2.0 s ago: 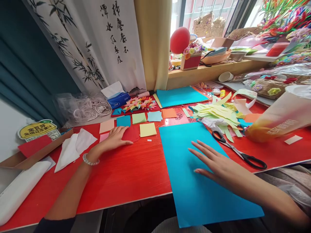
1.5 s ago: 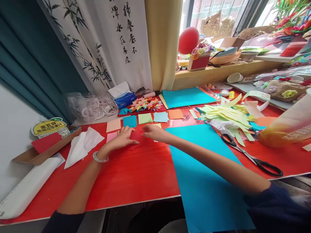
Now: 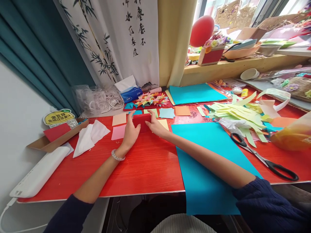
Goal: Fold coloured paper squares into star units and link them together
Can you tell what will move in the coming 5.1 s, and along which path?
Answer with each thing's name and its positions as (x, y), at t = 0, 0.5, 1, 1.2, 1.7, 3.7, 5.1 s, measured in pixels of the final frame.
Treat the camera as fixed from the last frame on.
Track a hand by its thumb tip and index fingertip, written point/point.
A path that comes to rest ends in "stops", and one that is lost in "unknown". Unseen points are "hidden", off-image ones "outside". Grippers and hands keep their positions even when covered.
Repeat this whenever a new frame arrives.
stack of red paper squares: (142, 121) (143, 122) (141, 123) (139, 123) (143, 127) (137, 127) (137, 127)
stack of yellow paper squares: (163, 124) (163, 124) (163, 124) (163, 124) (158, 126) (159, 125) (159, 116)
left hand: (140, 124)/(137, 113) (139, 124)/(141, 116) (136, 124)/(142, 120) (132, 123)/(137, 117) (138, 127)/(140, 120) (152, 134)/(153, 129) (156, 115)/(155, 113)
right hand: (146, 121)/(145, 112) (147, 123)/(145, 121) (147, 125)/(146, 125) (146, 126)/(143, 122) (160, 136)/(157, 116) (165, 118)/(166, 119) (162, 119)/(165, 108)

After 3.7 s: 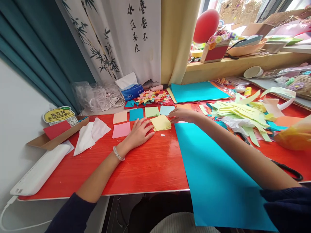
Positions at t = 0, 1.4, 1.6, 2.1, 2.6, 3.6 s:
large blue paper sheet: (214, 170) (214, 170) (214, 170) (214, 170) (214, 170) (216, 159)
stack of yellow paper squares: (161, 123) (160, 114) (160, 116) (162, 117) (165, 117) (161, 123)
left hand: (153, 133)/(154, 127) (158, 113)/(157, 110) (157, 118)/(157, 109) (158, 122)/(160, 108) (160, 120)/(167, 109) (158, 116)/(158, 107)
right hand: (167, 116)/(168, 117) (164, 117)/(167, 106) (164, 118)/(164, 110) (166, 120)/(165, 109) (167, 123)/(166, 110) (224, 203)/(207, 188)

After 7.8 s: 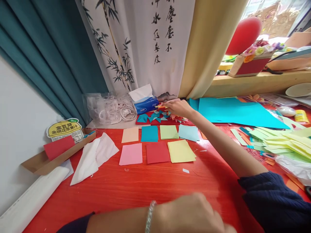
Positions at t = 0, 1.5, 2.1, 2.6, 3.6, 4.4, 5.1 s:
pointed blue origami star unit: (155, 115) (161, 94) (180, 109) (204, 129) (240, 175) stops
partly folded blue paper square: (142, 118) (146, 116) (146, 117) (151, 120) (147, 117) (240, 152) (216, 173)
bunch of multicoloured origami stars: (168, 109) (180, 111) stops
left hand: (218, 228)/(216, 230) (148, 117)/(149, 113) (149, 119)/(145, 117) (208, 133)/(205, 124) (149, 121)/(148, 120) (224, 165)/(216, 144) (215, 177)/(205, 173)
right hand: (168, 109)/(163, 104) (164, 99)/(163, 99) (190, 110)/(182, 106) (217, 128)/(209, 119) (223, 150)/(226, 156) (240, 159)/(226, 162) (225, 195)/(213, 185)

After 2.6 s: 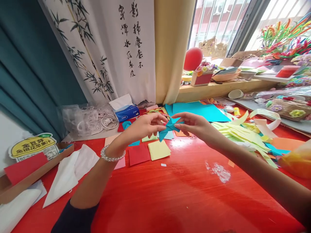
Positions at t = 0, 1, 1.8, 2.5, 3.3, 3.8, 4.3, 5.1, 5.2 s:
pointed blue origami star unit: (168, 127) (194, 156) stops
partly folded blue paper square: (127, 125) (129, 124) (189, 140) (177, 158) (174, 164) (181, 171) (177, 169) (187, 173) (186, 173)
left hand: (169, 129)/(169, 124) (130, 127)/(130, 127) (184, 152)/(179, 138) (178, 162)/(174, 162) (181, 168)/(174, 164) (181, 168)/(177, 167) (173, 161)/(171, 160) (179, 167)/(178, 162) (178, 166)/(177, 162)
right hand: (173, 126)/(172, 120) (190, 144)/(193, 148) (190, 145)/(186, 150) (182, 172)/(179, 169) (179, 170)/(178, 175) (180, 161)/(180, 162) (181, 160)/(177, 164) (182, 157)/(181, 164) (182, 158)/(180, 166)

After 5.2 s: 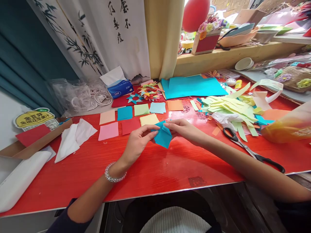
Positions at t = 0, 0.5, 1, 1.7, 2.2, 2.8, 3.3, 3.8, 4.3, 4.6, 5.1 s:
partly folded blue paper square: (163, 135) (160, 135) (156, 139) (157, 139) (159, 138) (159, 138) (159, 141) (161, 134) (161, 131) (160, 130) (160, 128)
left hand: (159, 131)/(159, 129) (158, 130)/(155, 122) (157, 131)/(159, 123) (158, 131)/(156, 127) (160, 132)/(158, 130) (161, 132)/(159, 134) (163, 136)/(162, 138) (149, 137)/(158, 134) (158, 137)/(157, 138) (158, 135)/(157, 138) (158, 134)/(155, 135)
right hand: (162, 124)/(162, 133) (160, 132)/(163, 136) (159, 136)/(159, 141) (158, 135)/(160, 142) (159, 131)/(163, 136) (159, 133)/(162, 137) (160, 133)/(163, 136) (161, 129)/(162, 132) (160, 132)/(160, 133) (160, 135)/(159, 130) (159, 137)/(158, 135)

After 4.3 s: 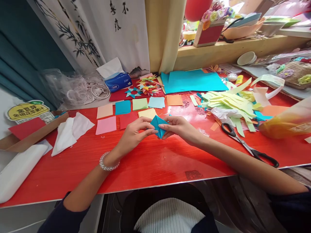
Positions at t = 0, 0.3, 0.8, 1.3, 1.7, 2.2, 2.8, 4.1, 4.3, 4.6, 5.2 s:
left hand: (156, 131)/(156, 133) (156, 129)/(155, 132) (156, 128)/(153, 130) (157, 129)/(152, 130) (157, 128)/(152, 129) (157, 129)/(151, 127) (159, 130)/(155, 134) stops
right hand: (158, 126)/(158, 127) (158, 129)/(157, 124) (157, 132)/(156, 129) (156, 132)/(154, 130) (155, 134)/(153, 133) (155, 135)/(154, 135) (156, 137)/(155, 132) (156, 136)/(159, 140) (154, 137)/(158, 141) (154, 138)/(157, 141) (155, 140)/(161, 143)

